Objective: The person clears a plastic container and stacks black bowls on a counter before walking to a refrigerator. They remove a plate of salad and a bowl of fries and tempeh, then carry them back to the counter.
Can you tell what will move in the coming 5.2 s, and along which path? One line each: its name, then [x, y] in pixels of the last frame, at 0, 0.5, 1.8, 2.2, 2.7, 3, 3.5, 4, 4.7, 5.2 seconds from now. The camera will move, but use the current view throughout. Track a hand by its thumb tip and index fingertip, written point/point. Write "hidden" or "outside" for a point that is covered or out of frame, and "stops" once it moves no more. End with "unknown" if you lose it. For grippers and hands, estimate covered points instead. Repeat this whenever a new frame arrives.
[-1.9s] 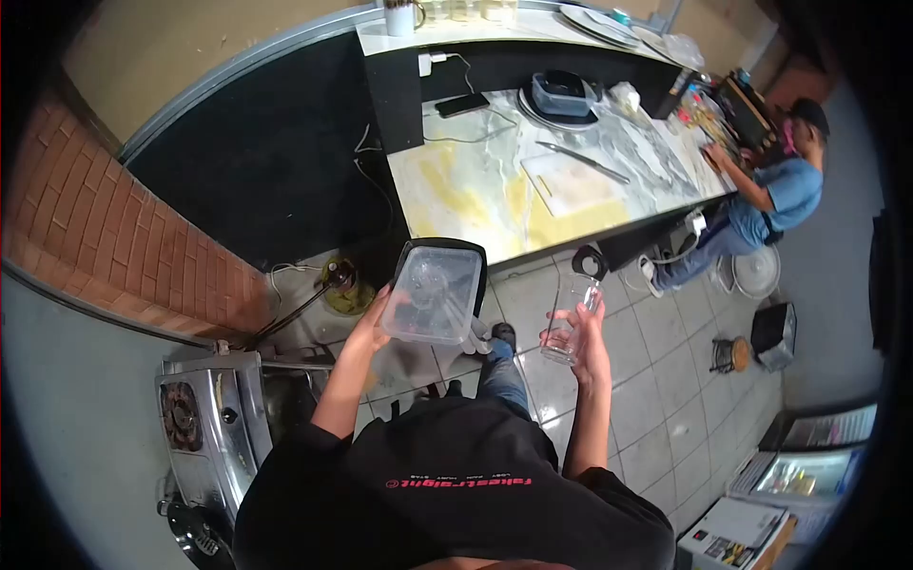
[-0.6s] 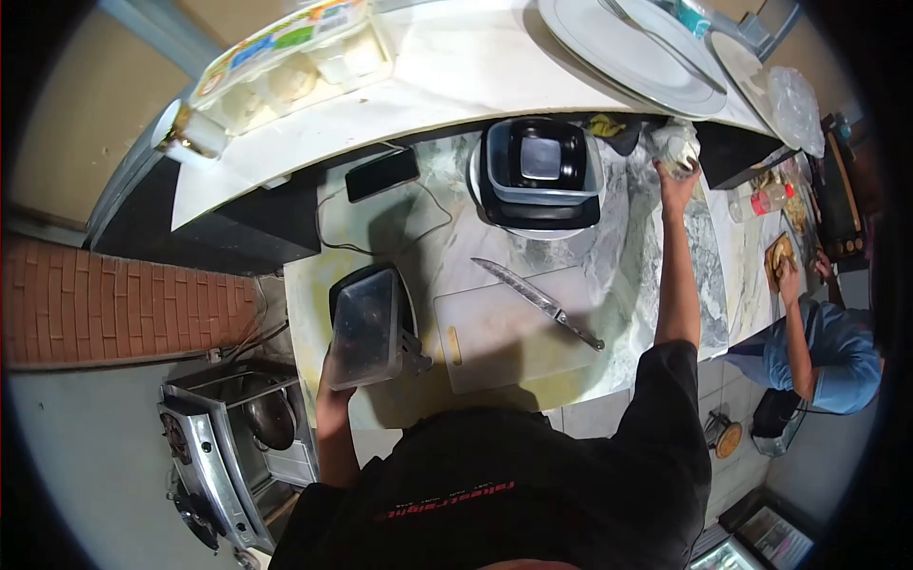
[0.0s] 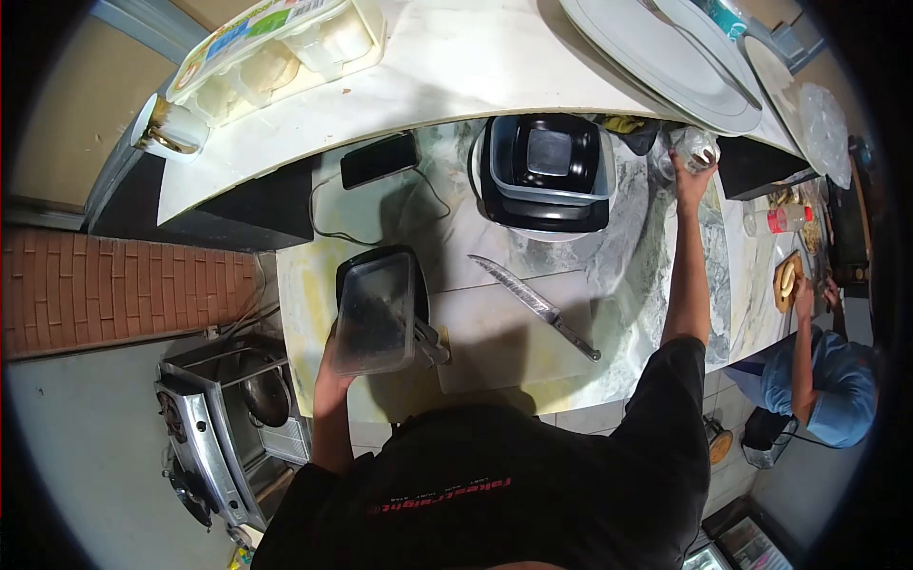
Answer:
clear plastic container: hidden hidden [349, 382] [339, 391] [337, 394] [310, 387] [389, 379] hidden [745, 0] outside
black square bowl: hidden hidden [374, 306] [376, 307] [378, 325] [363, 336] [395, 331] [461, 293] [492, 277] [491, 282]
bunch of metal spoons and forks: hidden hidden hidden hidden [432, 369] [419, 382] [430, 385] [490, 321] [523, 300] [521, 303]
right hand: [672, 150]/[705, 152] [552, 326]/[560, 295] [400, 410]/[374, 389] [393, 425]/[374, 400] [397, 426]/[398, 415] [391, 428]/[371, 422] [476, 396]/[457, 362] unknown

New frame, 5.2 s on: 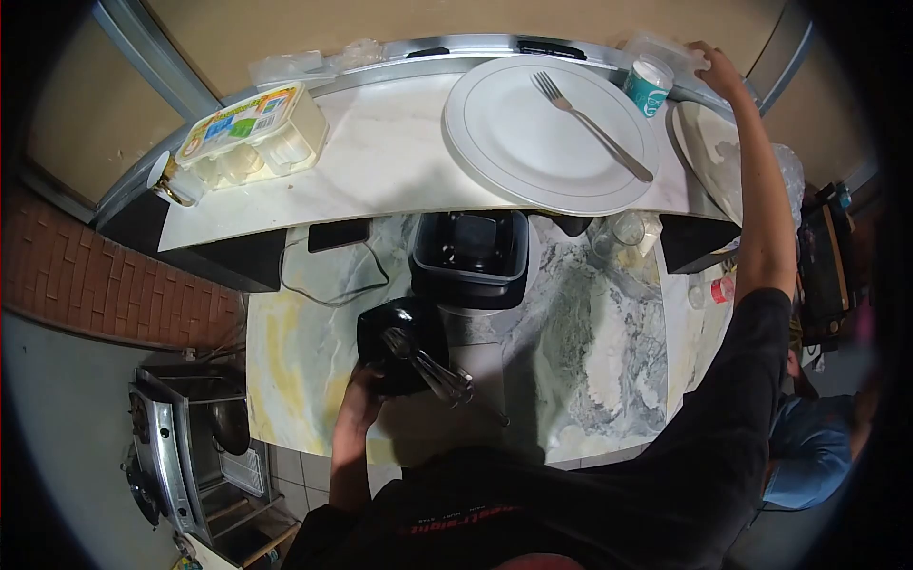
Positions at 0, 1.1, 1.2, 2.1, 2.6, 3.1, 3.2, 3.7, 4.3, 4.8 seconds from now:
black square bowl: [402, 345] [410, 335] [420, 336] [417, 282] [461, 241] [443, 239] [432, 240] [469, 234] stops
bunch of metal spoons and forks: [427, 365] [415, 366] [406, 386] [456, 300] [544, 308] [543, 290] [540, 275] [543, 272] [533, 250] [513, 244]
left hand: [380, 372]/[384, 352] [386, 361]/[385, 332] [395, 362]/[393, 331] [395, 312]/[380, 282] [423, 265]/[417, 219] [412, 252]/[407, 215] [408, 252]/[405, 223] [449, 230]/[422, 220] [416, 258]/[419, 259] [433, 277]/[433, 277]
right hand: [700, 73]/[687, 39] [460, 389]/[481, 350] [447, 386]/[465, 353] [498, 335]/[499, 326] [559, 345]/[558, 338] [563, 321]/[565, 319] [561, 307]/[564, 305] [561, 307]/[563, 305] [552, 275]/[557, 269] [531, 271]/[537, 259]

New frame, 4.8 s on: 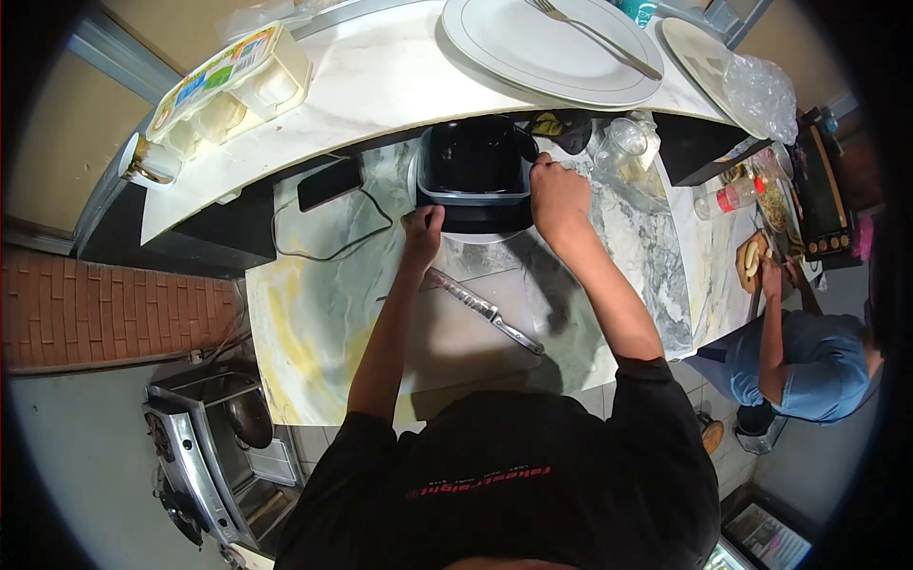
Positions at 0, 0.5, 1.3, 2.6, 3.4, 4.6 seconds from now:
black square bowl: [475, 157] [475, 157] [511, 151] [538, 145] stops
bunch of metal spoons and forks: [531, 151] [524, 167] [572, 172] [587, 180] [587, 180] hidden
stack of plates and dishes with blue tub: [475, 187] [475, 187] [509, 180] [532, 173] stops
white cutting board: [465, 326] [465, 326] [465, 326] [436, 342] [395, 329] [470, 509]
long metal knife: [485, 309] [485, 309] [485, 309] [458, 300] [428, 293] [500, 504]
left hand: [440, 209]/[439, 210] [435, 208]/[407, 201] [476, 214]/[456, 198] [415, 396]/[398, 341] [370, 367]/[355, 329] [538, 530]/[534, 531]
right hand: [548, 182]/[551, 170] [531, 177]/[536, 173] [564, 205]/[566, 200] [487, 348]/[503, 319] [459, 339]/[479, 316] [524, 563]/[533, 556]

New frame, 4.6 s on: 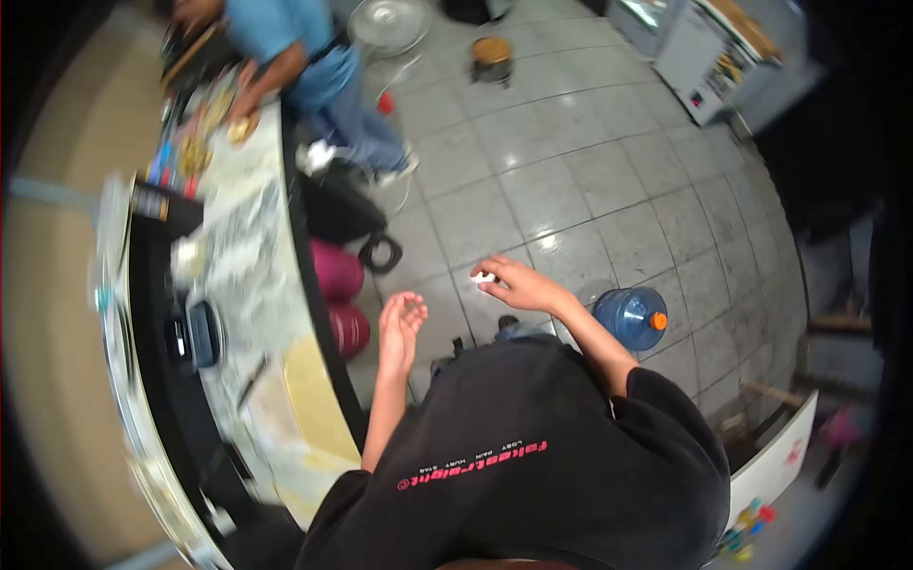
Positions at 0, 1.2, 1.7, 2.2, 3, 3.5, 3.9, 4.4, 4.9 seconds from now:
left hand: [398, 298]/[410, 298] [569, 4]/[573, 10] outside outside outside outside outside outside outside
right hand: [482, 290]/[477, 278] [629, 35]/[629, 36] outside outside outside outside outside outside outside

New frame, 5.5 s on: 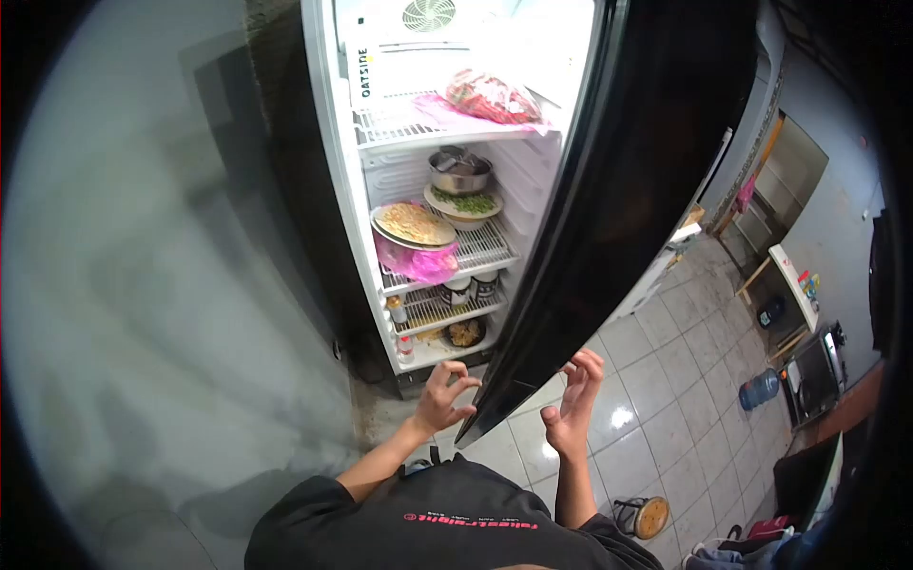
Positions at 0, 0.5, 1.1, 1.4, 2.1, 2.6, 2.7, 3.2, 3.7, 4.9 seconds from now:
black-framed glass refrigerator door: [621, 214] [670, 273] [653, 269] [616, 296] stops
metal saucepan of batter: hidden hidden hidden hidden hidden hidden hidden [446, 162] [444, 153] [426, 198]
left hand: [480, 408]/[473, 381] [485, 394]/[484, 389] [446, 285]/[450, 288] [422, 223]/[425, 227] [405, 240]/[409, 242] [409, 244]/[414, 247] [410, 244]/[415, 248] [410, 244]/[414, 247] [414, 236]/[419, 239] [424, 227]/[426, 228]
right hand: [539, 411]/[575, 351] [656, 422]/[686, 390] [616, 353]/[640, 353] [495, 236]/[496, 230] [450, 163]/[442, 166] [451, 159]/[448, 158] [451, 158]/[447, 160] [453, 158]/[451, 164] [448, 167]/[447, 174] [437, 242]/[439, 248]

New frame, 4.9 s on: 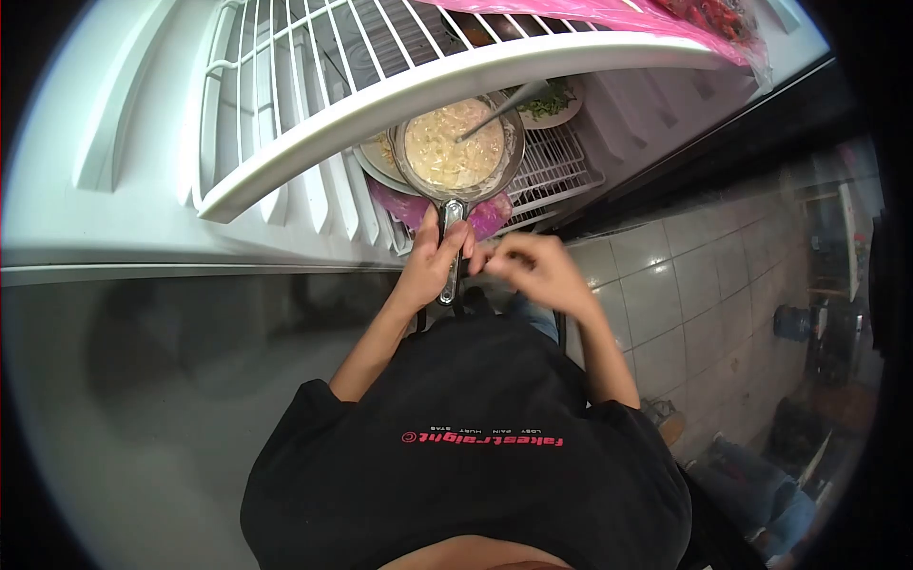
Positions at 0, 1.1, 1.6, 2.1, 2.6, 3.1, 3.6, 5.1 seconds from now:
metal saucepan of batter: [456, 144] [484, 170] [479, 165] [484, 137] [498, 54] hidden hidden hidden
metal spoon: [496, 114] [549, 198] [557, 174] [544, 172] hidden hidden hidden hidden
left hand: [465, 223]/[468, 214] [483, 263]/[476, 248] [481, 255]/[471, 241] [491, 225]/[481, 216] [498, 95]/[504, 89] [506, 11]/[515, 18] [514, 18]/[518, 22] [462, 81]/[449, 84]
right hand: [497, 256]/[498, 253] [571, 215]/[556, 189] [581, 191]/[576, 183] [572, 183]/[558, 177] [585, 212]/[585, 187] [586, 236]/[586, 218] [582, 231]/[581, 213] [569, 236]/[565, 225]

